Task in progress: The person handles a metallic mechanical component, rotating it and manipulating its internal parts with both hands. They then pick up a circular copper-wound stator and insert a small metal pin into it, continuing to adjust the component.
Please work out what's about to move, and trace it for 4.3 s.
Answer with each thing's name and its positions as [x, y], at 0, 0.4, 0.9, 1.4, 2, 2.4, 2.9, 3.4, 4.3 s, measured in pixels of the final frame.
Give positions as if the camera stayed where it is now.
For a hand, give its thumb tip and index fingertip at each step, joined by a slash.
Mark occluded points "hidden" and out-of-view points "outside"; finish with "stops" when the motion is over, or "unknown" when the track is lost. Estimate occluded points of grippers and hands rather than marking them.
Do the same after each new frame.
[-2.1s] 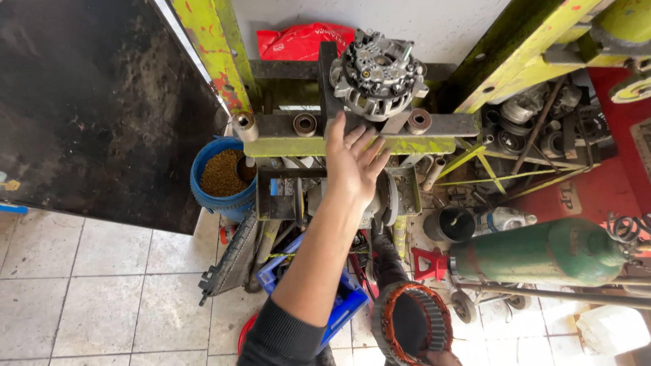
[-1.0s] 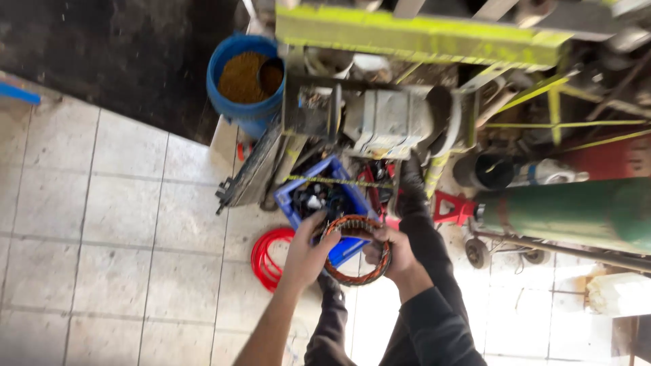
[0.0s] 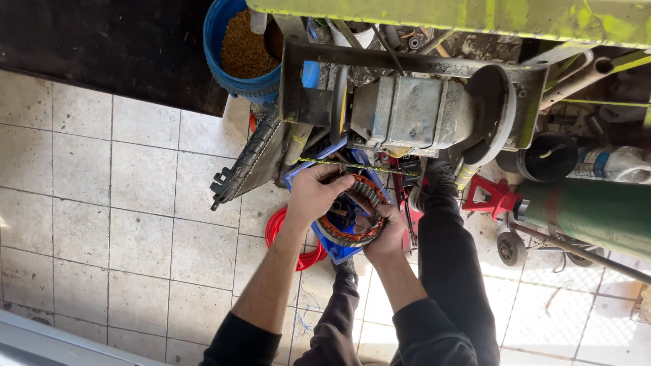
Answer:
copper-wound stator ring: [351, 210] [348, 209] [338, 206] [337, 200] [332, 195] stops
left hand: [348, 176]/[345, 171] [323, 174]/[335, 169] [325, 171]/[329, 166] [335, 163]/[332, 158] [334, 156]/[331, 153] stops
right hand: [382, 208]/[365, 191] [382, 205]/[361, 188] [366, 196]/[351, 190] [362, 195]/[343, 182] [362, 191]/[344, 175] [362, 190]/[346, 174] [361, 190]/[343, 175] stops

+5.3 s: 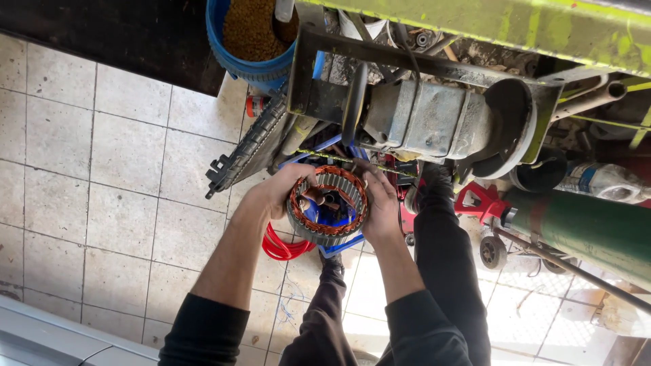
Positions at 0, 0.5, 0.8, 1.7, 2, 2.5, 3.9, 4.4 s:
copper-wound stator ring: [328, 204] [313, 188] [310, 188] [310, 189] [309, 191] [311, 196] [331, 210] [312, 186]
left hand: [313, 179]/[321, 188] [298, 158]/[304, 168] [297, 157]/[301, 167] [294, 160]/[301, 166] [294, 163]/[300, 168] [296, 170]/[304, 173] [302, 163]/[325, 179] [275, 163]/[288, 162]
right hand: [372, 176]/[361, 163] [342, 172]/[341, 158] [338, 172]/[334, 157] [339, 172]/[336, 158] [338, 173]/[335, 161] [340, 178]/[336, 167] [363, 182]/[344, 175] [349, 173]/[350, 168]

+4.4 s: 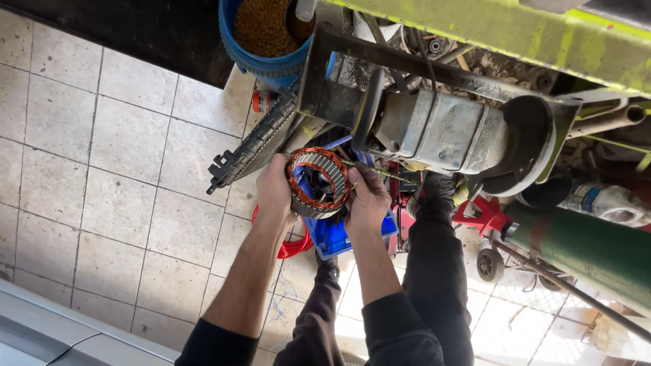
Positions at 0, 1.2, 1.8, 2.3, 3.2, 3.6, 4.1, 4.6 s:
copper-wound stator ring: [318, 182] [309, 166] [310, 166] [310, 167] [306, 177] [310, 190] [358, 197] [343, 208]
left hand: [284, 156]/[296, 156] [274, 139]/[286, 143] [275, 137]/[289, 141] [276, 139]/[285, 147] [269, 152]/[282, 157] [273, 167]/[287, 170] [329, 202]/[323, 197] [351, 165]/[346, 161]
right hand: [356, 171]/[357, 165] [346, 155]/[347, 154] [347, 157]/[348, 155] [347, 157]/[349, 155] [346, 162]/[349, 156] [346, 170]/[349, 162] [395, 178]/[354, 171] [382, 175]/[350, 187]

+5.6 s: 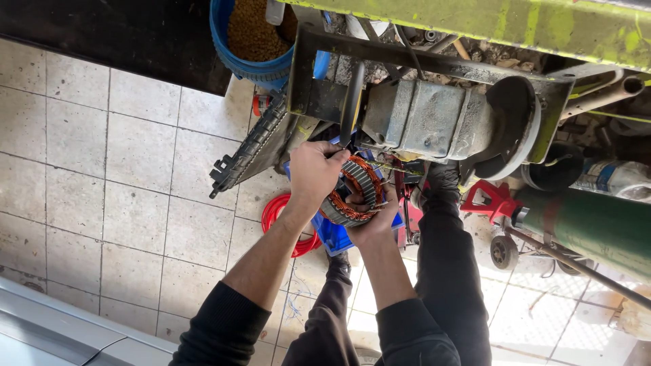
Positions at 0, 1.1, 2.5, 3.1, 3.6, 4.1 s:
left hand: [347, 151]/[341, 149] [343, 151]/[337, 151] [331, 156]/[332, 149] [338, 159]/[344, 152] [345, 153]/[341, 147] [341, 148]/[338, 145]

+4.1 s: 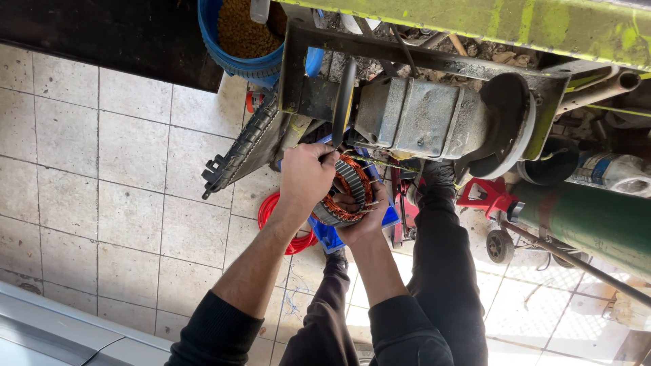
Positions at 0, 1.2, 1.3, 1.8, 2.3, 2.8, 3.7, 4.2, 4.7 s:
copper-wound stator ring: [341, 191] [341, 191] [341, 191] [344, 191] [354, 193] stops
left hand: [337, 153]/[334, 150] [334, 153]/[333, 151] [334, 153]/[333, 152] [336, 155]/[334, 153] [340, 154]/[338, 153] [342, 150]/[346, 150] [348, 153]/[350, 153] stops
right hand: [373, 179]/[351, 174] [367, 181]/[349, 174] [366, 181]/[349, 175] [377, 178]/[350, 176] [393, 195]/[380, 196] [391, 195]/[386, 185] [397, 197]/[382, 190] [397, 199]/[381, 197] [398, 199]/[379, 201]

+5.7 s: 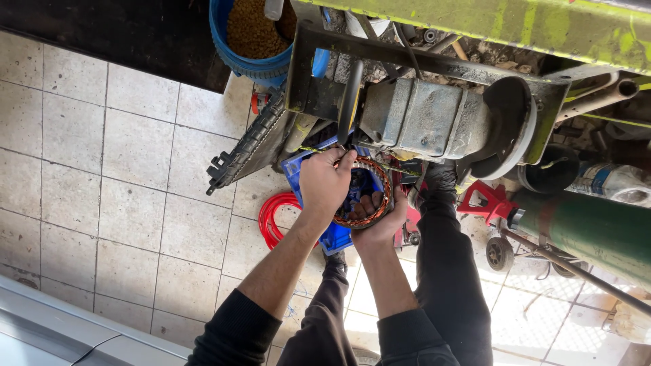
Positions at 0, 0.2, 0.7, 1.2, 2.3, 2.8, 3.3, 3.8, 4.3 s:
copper-wound stator ring: [358, 192] [357, 193] [354, 190] [347, 187] [347, 202] [353, 197] [349, 192] [340, 189] [340, 188]
left hand: [354, 151]/[348, 155] [348, 152]/[343, 153] [350, 151]/[345, 147] [345, 148]/[340, 145] [335, 164]/[340, 157] [355, 157]/[350, 152] [356, 150]/[348, 146] [350, 149]/[340, 145] [349, 149]/[338, 145]
right hand: [400, 189]/[380, 207] [399, 187]/[379, 207] [394, 184]/[371, 203] [386, 181]/[365, 199] [389, 174]/[373, 203] [395, 171]/[363, 178] [394, 171]/[363, 177] [379, 172]/[356, 177] [379, 173]/[358, 173]

